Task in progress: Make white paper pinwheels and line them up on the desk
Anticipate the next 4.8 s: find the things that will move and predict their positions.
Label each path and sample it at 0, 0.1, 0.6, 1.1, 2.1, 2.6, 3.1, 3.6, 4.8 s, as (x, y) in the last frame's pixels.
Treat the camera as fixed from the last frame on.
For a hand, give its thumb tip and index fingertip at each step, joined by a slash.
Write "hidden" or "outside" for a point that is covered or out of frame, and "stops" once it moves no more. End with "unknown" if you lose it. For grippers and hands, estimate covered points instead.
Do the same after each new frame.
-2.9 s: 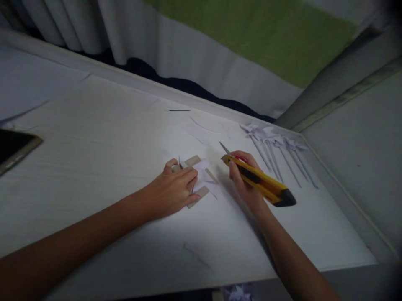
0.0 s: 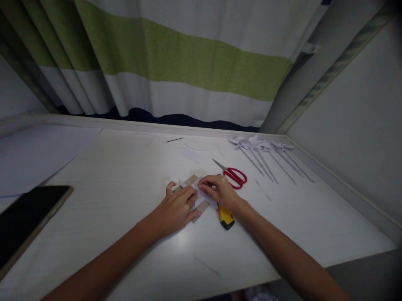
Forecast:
white paper pinwheel head: (198, 193) (198, 193) (198, 195) (196, 196) (200, 195) (205, 187) (209, 184) (207, 181) (207, 180)
left hand: (199, 211)/(200, 199) (199, 211)/(200, 199) (199, 212)/(201, 198) (186, 188)/(184, 176) (202, 192)/(196, 192) (211, 189)/(203, 189) (212, 187)/(207, 183) (212, 188)/(209, 185) (191, 176)/(195, 176)
right hand: (201, 187)/(199, 188) (201, 187)/(198, 189) (201, 191)/(197, 193) (203, 189)/(200, 193) (208, 194)/(206, 197) (211, 192)/(208, 195) (216, 189)/(212, 183) (214, 189)/(209, 186) (216, 181)/(213, 179)

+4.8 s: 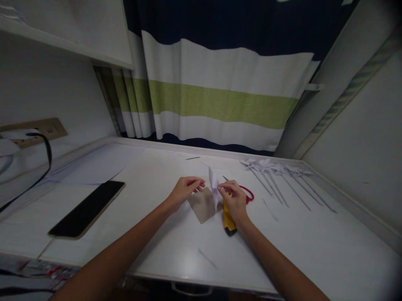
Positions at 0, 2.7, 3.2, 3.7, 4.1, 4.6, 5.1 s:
white paper pinwheel head: (214, 188) (222, 184) (239, 175) (257, 166) (257, 167) (260, 169) (256, 171)
rolled white paper stick: hidden hidden (195, 147) (215, 172) (231, 190) (204, 183) (197, 186)
right hand: (221, 189)/(219, 188) (222, 188)/(222, 182) (237, 180)/(238, 175) (253, 174)/(256, 173) (253, 175)/(255, 173) (260, 174)/(264, 172) (255, 175)/(258, 174)

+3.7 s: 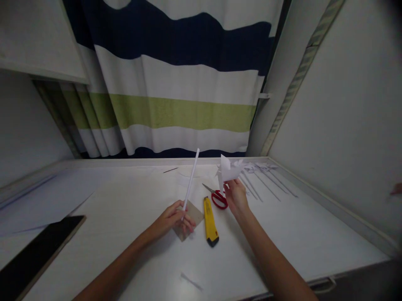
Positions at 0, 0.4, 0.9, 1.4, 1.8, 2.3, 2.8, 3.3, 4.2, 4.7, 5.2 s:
white paper pinwheel head: (229, 171) (228, 171) (233, 173) (229, 175) (220, 177) (212, 184) (208, 186) (209, 185) stops
rolled white paper stick: (190, 184) (208, 200) (182, 196) (176, 201) (169, 205) (187, 205) (186, 213) (186, 224) stops
left hand: (188, 212)/(187, 211) (188, 211)/(189, 214) (156, 201)/(157, 206) (165, 206)/(169, 199) (188, 197)/(189, 198) (196, 199)/(196, 198) (198, 200)/(197, 199) (201, 204)/(199, 201) (202, 204)/(200, 201) (201, 201)/(201, 201) (199, 197)/(201, 198)
right hand: (226, 179)/(228, 178) (226, 179)/(228, 178) (233, 178)/(236, 175) (229, 179)/(231, 177) (222, 181)/(223, 180) (216, 185)/(216, 186) stops

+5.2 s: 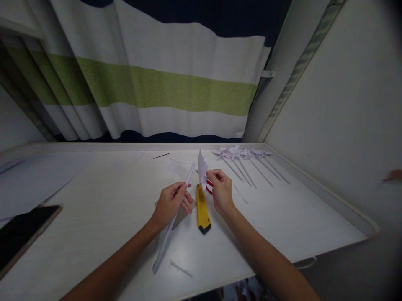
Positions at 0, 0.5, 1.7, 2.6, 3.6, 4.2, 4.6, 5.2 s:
white paper pinwheel head: (202, 170) (203, 169) (201, 175) (198, 180) (194, 148) (213, 153) (211, 155) (210, 154)
rolled white paper stick: (175, 216) (175, 212) (176, 215) (175, 223) (198, 194) (225, 180) (226, 170) (221, 169)
left hand: (190, 186)/(192, 186) (190, 183)/(193, 188) (193, 188)/(195, 190) (193, 189)/(193, 195) (198, 162)/(199, 165) (207, 174)/(206, 171) (190, 182)/(191, 183) (174, 193)/(176, 194)
right hand: (208, 172)/(208, 175) (209, 172)/(209, 175) (205, 177)/(205, 180) (201, 176)/(200, 176) (200, 204)/(197, 210) (232, 195)/(228, 199) (233, 176)/(232, 181) (228, 175)/(228, 177)

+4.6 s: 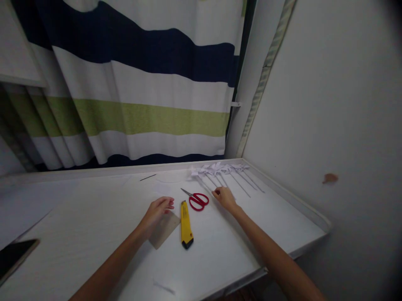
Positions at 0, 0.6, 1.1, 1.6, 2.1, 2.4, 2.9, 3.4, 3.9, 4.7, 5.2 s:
white paper sheet: (20, 211) (20, 211) (20, 211) (20, 211) outside outside outside (83, 265) (77, 293) (126, 275) (104, 280)
left hand: (172, 200)/(174, 201) (158, 211)/(160, 212) (125, 230)/(128, 230) outside outside outside outside (102, 266)/(101, 276) (131, 267)/(132, 297) outside/(85, 289) outside/(97, 269)
right hand: (213, 191)/(213, 196) (210, 190)/(211, 193) (208, 192)/(208, 192) (208, 213)/(209, 211) (208, 219)/(208, 217) (206, 220)/(207, 217) (207, 221)/(209, 217) (144, 273)/(147, 258) outside/(148, 260) (187, 219)/(180, 217) (150, 237)/(150, 220)

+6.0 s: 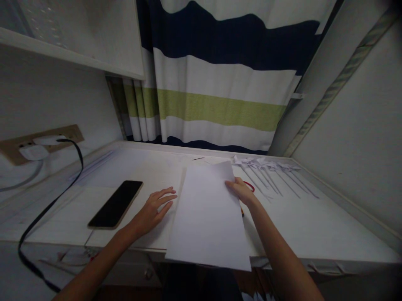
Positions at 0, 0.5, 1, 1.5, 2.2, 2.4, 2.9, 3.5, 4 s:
white paper sheet: (209, 213) (207, 223) (203, 226) stops
left hand: (171, 205)/(178, 199) (181, 208)/(184, 195) (174, 198)/(178, 191) (174, 192)/(176, 183) (178, 195)/(180, 187) (177, 193)/(178, 185) stops
right hand: (227, 183)/(222, 183) (204, 185)/(197, 175) (197, 212)/(185, 201) (196, 219)/(184, 209) (197, 221)/(184, 212) (198, 222)/(185, 212) stops

